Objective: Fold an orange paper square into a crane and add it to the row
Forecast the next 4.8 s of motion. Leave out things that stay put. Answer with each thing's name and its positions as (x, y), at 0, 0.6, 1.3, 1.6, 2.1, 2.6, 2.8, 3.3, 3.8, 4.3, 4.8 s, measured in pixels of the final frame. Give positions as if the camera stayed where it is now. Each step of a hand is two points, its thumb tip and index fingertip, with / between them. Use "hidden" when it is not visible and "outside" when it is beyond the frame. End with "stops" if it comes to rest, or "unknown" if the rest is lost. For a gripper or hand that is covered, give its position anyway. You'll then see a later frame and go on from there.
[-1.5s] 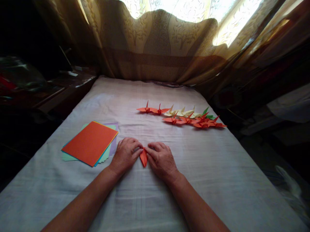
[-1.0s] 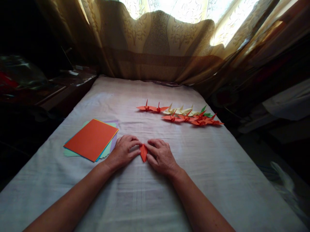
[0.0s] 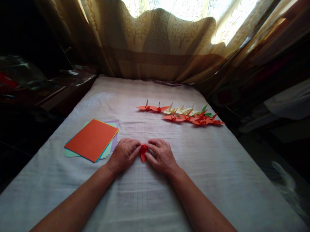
left hand: (141, 147)/(142, 148) (140, 146)/(142, 141) (140, 144)/(141, 140) (141, 144)/(142, 143) (142, 145)/(142, 144) (142, 145)/(143, 143) (141, 144)/(142, 143) (142, 144)/(143, 144) (141, 144)/(143, 151) (142, 145)/(142, 143) (139, 148)/(144, 147)
right hand: (147, 153)/(144, 145) (148, 145)/(145, 146) (146, 143)/(147, 146) (147, 143)/(147, 146) (146, 144)/(146, 144) (150, 145)/(147, 143) (151, 146)/(147, 144) (148, 147)/(142, 144) (144, 147)/(141, 143) (147, 145)/(151, 132) (149, 144)/(146, 143)

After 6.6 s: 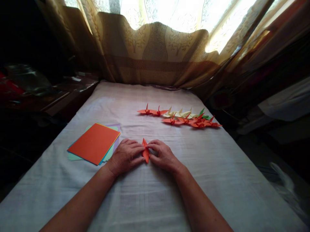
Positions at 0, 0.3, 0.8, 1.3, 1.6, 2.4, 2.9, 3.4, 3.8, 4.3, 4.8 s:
left hand: (145, 159)/(146, 151) (144, 159)/(147, 150) (143, 157)/(146, 150) (142, 148)/(143, 149) (142, 148)/(142, 149) (143, 147)/(141, 148) (143, 147)/(141, 148) (142, 148)/(143, 143) (143, 148)/(146, 143) (141, 148)/(144, 141) (141, 147)/(143, 140)
right hand: (149, 155)/(144, 149) (149, 157)/(143, 149) (147, 151)/(144, 150) (148, 148)/(146, 149) stops

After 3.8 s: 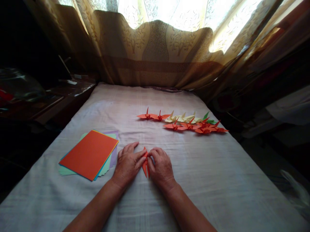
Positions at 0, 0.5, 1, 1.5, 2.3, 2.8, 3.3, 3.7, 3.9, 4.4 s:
orange origami paper crane: (146, 162) (146, 162) (145, 160) (145, 160) (145, 158) (145, 157) (142, 154) (147, 157) (147, 156) (144, 161)
left hand: (144, 157)/(147, 151) (142, 157)/(144, 149) (142, 156)/(143, 147) (143, 157)/(143, 147) (141, 158)/(142, 151) (142, 158)/(142, 152) (142, 156)/(141, 148) (142, 158)/(142, 157) stops
right hand: (149, 158)/(147, 158) (152, 157)/(147, 157) (152, 157)/(146, 156) (148, 156)/(146, 156) (150, 156)/(146, 153) (154, 154)/(147, 150) (148, 159)/(146, 147) (148, 159)/(147, 149) (148, 158)/(147, 150) (147, 157)/(146, 155)

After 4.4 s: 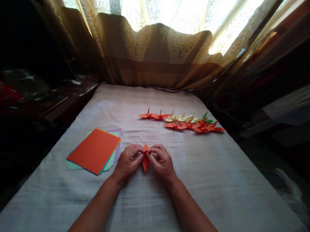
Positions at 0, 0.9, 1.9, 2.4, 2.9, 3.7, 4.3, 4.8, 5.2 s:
orange origami paper crane: (146, 157) (146, 158) (148, 156) (152, 153) (149, 154) stops
left hand: (143, 154)/(145, 153) (142, 153)/(143, 154) (142, 152)/(142, 148) (148, 159)/(152, 153) (149, 157)/(150, 155) (147, 156)/(149, 155) (146, 156)/(150, 155) (147, 157)/(151, 155) (147, 158)/(152, 156)
right hand: (149, 154)/(147, 152) (149, 156)/(147, 157) (153, 153)/(149, 152) (155, 154)/(151, 151) (153, 155)/(148, 153) (152, 155)/(148, 153) (151, 156)/(149, 152) (152, 156)/(150, 158) (153, 156)/(151, 158)

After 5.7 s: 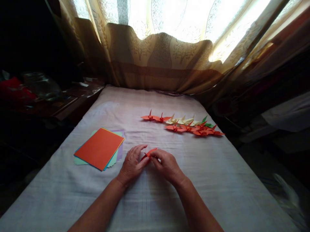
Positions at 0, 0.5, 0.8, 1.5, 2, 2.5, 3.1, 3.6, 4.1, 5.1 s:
orange origami paper crane: (150, 154) (146, 160) (146, 162) stops
left hand: (147, 157)/(147, 148) (145, 155)/(146, 157) (146, 157)/(147, 158) (148, 157)/(147, 161) (146, 155)/(146, 158) (147, 158)/(149, 157) (149, 160)/(151, 160) stops
right hand: (151, 158)/(147, 158) (152, 159)/(148, 158) (151, 158)/(149, 161) (152, 158)/(152, 162) (151, 160)/(148, 160) (153, 158)/(151, 162) (153, 160)/(153, 164) (154, 161)/(154, 165) (154, 162)/(152, 162) (153, 160)/(150, 161)

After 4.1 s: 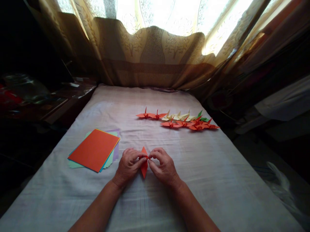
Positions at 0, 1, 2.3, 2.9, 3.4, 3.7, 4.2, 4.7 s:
orange origami paper crane: (144, 161) (144, 162) (144, 160) (145, 159) (143, 159) (145, 157) (144, 159) (151, 148)
left hand: (145, 157)/(147, 157) (145, 156)/(147, 158) (145, 156)/(145, 157) (144, 156)/(144, 158) (143, 155)/(144, 158) (144, 154)/(145, 152) (146, 155)/(145, 158) (141, 152)/(141, 146)
right hand: (151, 160)/(148, 160) (150, 158)/(147, 158) (148, 157)/(147, 160) (148, 156)/(148, 159) (147, 156)/(145, 158) (150, 154)/(148, 158) (151, 155)/(150, 157) (157, 146)/(155, 149)

